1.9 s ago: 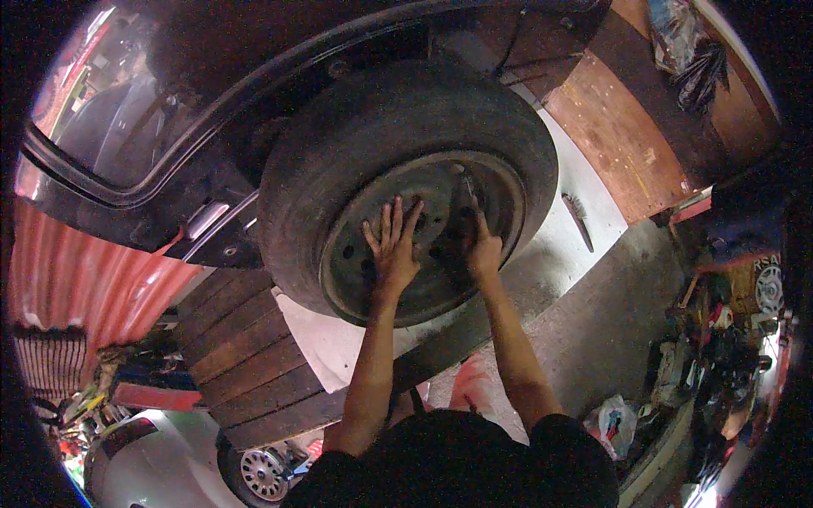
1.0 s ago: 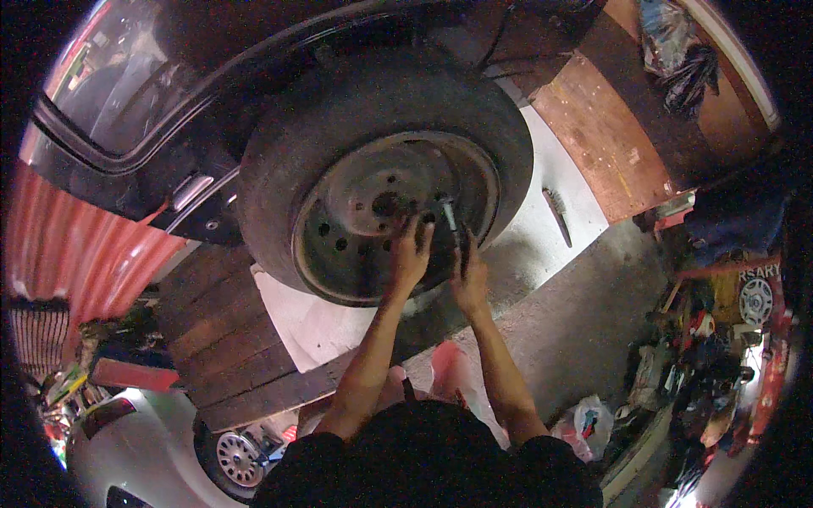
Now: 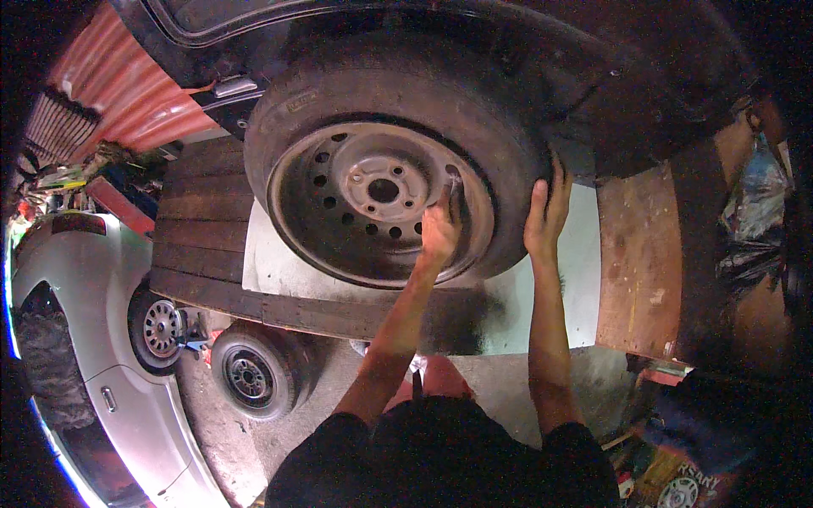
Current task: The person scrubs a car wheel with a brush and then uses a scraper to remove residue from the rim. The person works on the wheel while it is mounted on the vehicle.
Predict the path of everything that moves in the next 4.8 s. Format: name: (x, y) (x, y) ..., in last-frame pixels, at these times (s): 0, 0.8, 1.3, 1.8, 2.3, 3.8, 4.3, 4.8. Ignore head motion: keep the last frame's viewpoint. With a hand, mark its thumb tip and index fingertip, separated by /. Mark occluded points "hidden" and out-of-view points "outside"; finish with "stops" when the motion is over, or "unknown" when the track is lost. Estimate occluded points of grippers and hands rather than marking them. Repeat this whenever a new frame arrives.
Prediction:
small wire brush with dark handle: (453, 199) (458, 205) (456, 214) (455, 196) (454, 192) (455, 207) (451, 209) (435, 234)
left hand: (455, 208)/(446, 180) (451, 212)/(444, 182) (452, 222)/(445, 192) (453, 207)/(445, 178) (456, 197)/(448, 178) (447, 234)/(446, 209) (454, 225)/(449, 203) (439, 245)/(439, 224)
right hand: (541, 179)/(554, 149) (543, 179)/(559, 160) (546, 181)/(561, 165) (546, 180)/(561, 163) (547, 180)/(559, 162) (545, 176)/(560, 161) (545, 174)/(561, 157) (547, 177)/(562, 164)

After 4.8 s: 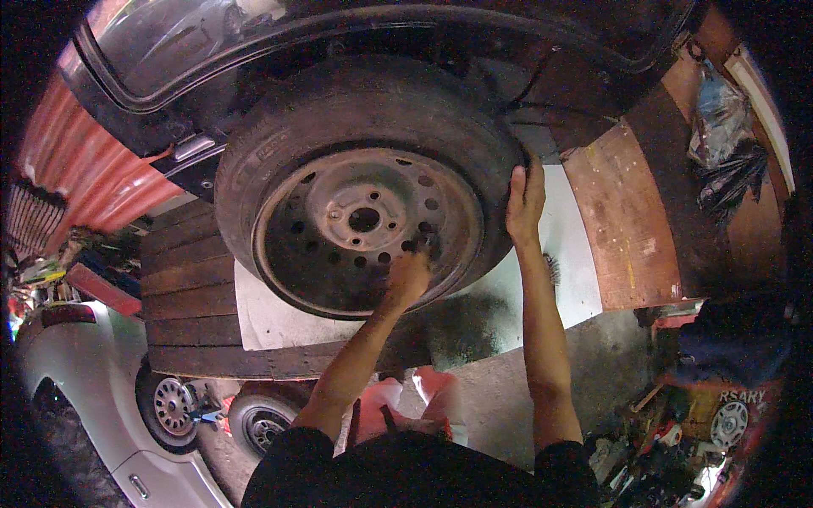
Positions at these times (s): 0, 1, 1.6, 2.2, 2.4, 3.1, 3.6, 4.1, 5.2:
small wire brush with dark handle: (420, 251) (428, 225) (416, 223) (421, 212) (433, 213) (419, 212) (429, 210) (440, 220) (433, 214)
left hand: (427, 261)/(422, 241) (429, 244)/(422, 233) (425, 242)/(421, 226) (439, 235)/(422, 220) (441, 231)/(427, 218) (435, 233)/(424, 224) (434, 225)/(422, 220) (442, 231)/(433, 222) (430, 233)/(421, 223)

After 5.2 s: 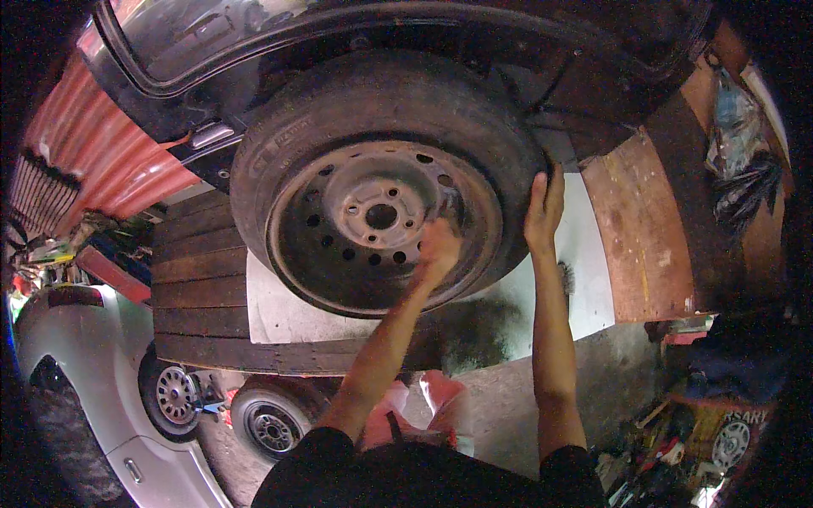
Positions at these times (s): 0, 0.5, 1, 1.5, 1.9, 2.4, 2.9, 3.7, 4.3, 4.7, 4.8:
small wire brush with dark handle: (448, 215) (445, 232) (425, 235) (432, 211) (437, 238) (432, 237) (438, 243) (432, 228) (434, 234) (448, 240) (428, 231)
left hand: (444, 234)/(436, 223) (450, 239)/(444, 226) (437, 250)/(429, 244) (439, 238)/(437, 233) (443, 264)/(436, 256) (437, 254)/(426, 242) (440, 241)/(434, 236) (435, 241)/(427, 233) (438, 249)/(429, 228) (445, 253)/(439, 231) (438, 254)/(432, 233)

